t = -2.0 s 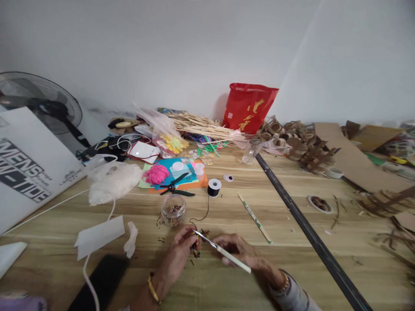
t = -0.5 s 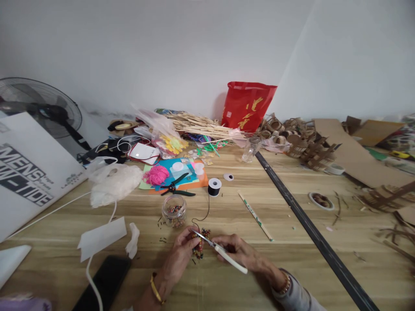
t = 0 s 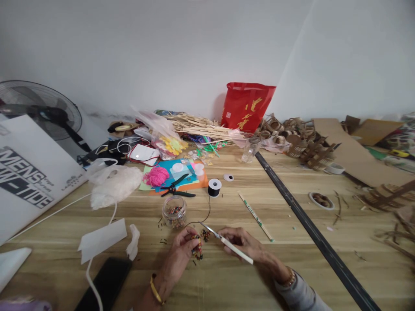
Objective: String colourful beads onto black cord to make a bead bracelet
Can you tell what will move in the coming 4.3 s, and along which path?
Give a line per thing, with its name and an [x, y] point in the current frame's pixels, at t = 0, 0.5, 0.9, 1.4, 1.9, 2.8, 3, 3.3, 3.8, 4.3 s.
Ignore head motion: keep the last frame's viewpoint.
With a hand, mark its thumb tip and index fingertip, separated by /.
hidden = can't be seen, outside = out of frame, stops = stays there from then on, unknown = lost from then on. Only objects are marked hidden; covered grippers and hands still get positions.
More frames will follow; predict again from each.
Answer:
white-handled scissors: [227, 244] [221, 268] [218, 278] stops
colourful bead bracelet: [196, 247] [196, 242] [207, 244] [236, 229] [254, 228] [254, 228] [254, 228] [253, 230] [264, 247] [265, 244]
chopsticks in white and green wrapper: [256, 217] [256, 217] [256, 217] [256, 217] [251, 206] [252, 198] [252, 189] stops
black cord: [205, 219] [205, 219] [205, 219] [205, 219] [205, 219] [205, 219] [205, 219] [205, 219] [207, 219] [211, 207]
left hand: [201, 240]/[196, 237] [194, 236]/[194, 234] [207, 238]/[207, 234] [210, 242]/[207, 240] [200, 235]/[199, 236] [200, 238]/[203, 241] [198, 237]/[202, 240] [195, 239]/[202, 229] [194, 244]/[205, 231] [191, 238]/[201, 227]
right hand: [221, 251]/[215, 242] [231, 275]/[222, 271] [213, 258]/[212, 249] [233, 225]/[233, 230] [255, 215]/[255, 219] [259, 207]/[259, 209] [255, 208]/[254, 199] [250, 218]/[245, 215] [257, 239]/[250, 239] [203, 225]/[202, 227]

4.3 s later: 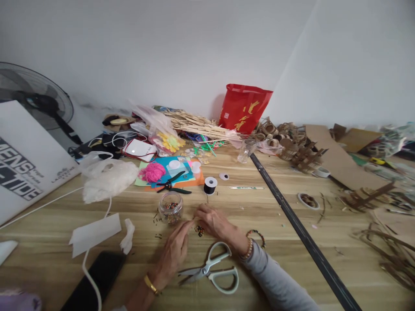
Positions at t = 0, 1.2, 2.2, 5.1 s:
spool of black cord: [210, 186] [210, 186] [210, 186] [217, 181]
black cord: [207, 203] [209, 216] [218, 216] hidden
left hand: [186, 233]/[196, 222] [192, 231]/[198, 231] [193, 228]/[195, 235] unknown
right hand: [199, 220]/[197, 222] [211, 219]/[212, 224] [221, 235]/[219, 237] [219, 186]/[224, 169]

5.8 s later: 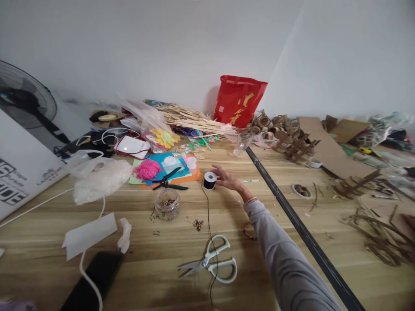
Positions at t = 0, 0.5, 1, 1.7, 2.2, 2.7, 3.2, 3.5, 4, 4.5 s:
black cord: hidden [209, 233] [207, 239] [207, 240] [214, 240] [210, 240] [233, 222] [234, 224] [211, 213] [212, 213]
right hand: [215, 183]/[212, 165] [217, 247]/[202, 243] [227, 236]/[223, 234] [210, 232]/[209, 237] [223, 281]/[210, 285] outside [242, 238]/[239, 244] [242, 228]/[248, 237] [208, 237]/[204, 228] [209, 231]/[205, 233]

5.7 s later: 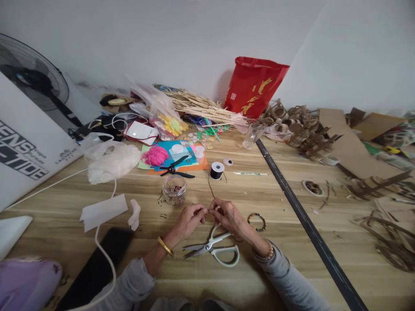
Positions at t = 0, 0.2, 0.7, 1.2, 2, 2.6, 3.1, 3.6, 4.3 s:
black cord: [213, 197] [213, 197] [234, 215] [234, 214] [231, 208] [232, 208] [214, 197] [221, 204] [218, 199]
left hand: [208, 210]/[208, 219] [208, 205]/[207, 215] [204, 195]/[208, 200] [205, 193]/[208, 196] [199, 199]/[201, 203] [199, 210]/[201, 213] [199, 214]/[203, 214] [203, 211]/[203, 215] [203, 217]/[206, 218]
right hand: [210, 211]/[210, 213] [212, 210]/[211, 213] [180, 265]/[180, 255] [185, 250]/[185, 251] [250, 190]/[243, 182] [264, 189]/[262, 175] [215, 209]/[213, 213] [207, 214]/[205, 216] [213, 209]/[213, 213]

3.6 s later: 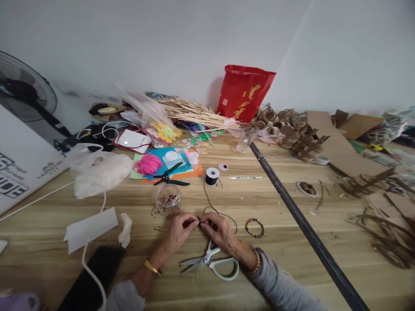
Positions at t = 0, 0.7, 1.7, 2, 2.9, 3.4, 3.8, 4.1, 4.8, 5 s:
left hand: [199, 221]/[199, 225] [200, 227]/[203, 227] [201, 223]/[203, 226] [199, 217]/[199, 217] [201, 220]/[202, 220] [201, 219]/[201, 220] stops
right hand: [203, 225]/[201, 226] [209, 218]/[209, 222] [208, 223]/[206, 226] [208, 220]/[207, 225] [206, 223]/[204, 221] [206, 222]/[204, 225] stops

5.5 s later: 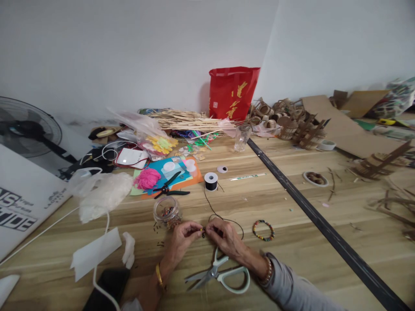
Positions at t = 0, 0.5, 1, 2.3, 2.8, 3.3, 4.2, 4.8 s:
right hand: [208, 230]/[207, 236] [208, 230]/[207, 236] [208, 233]/[206, 236] [210, 236]/[209, 235] [207, 234]/[206, 236] [211, 226]/[210, 230] stops

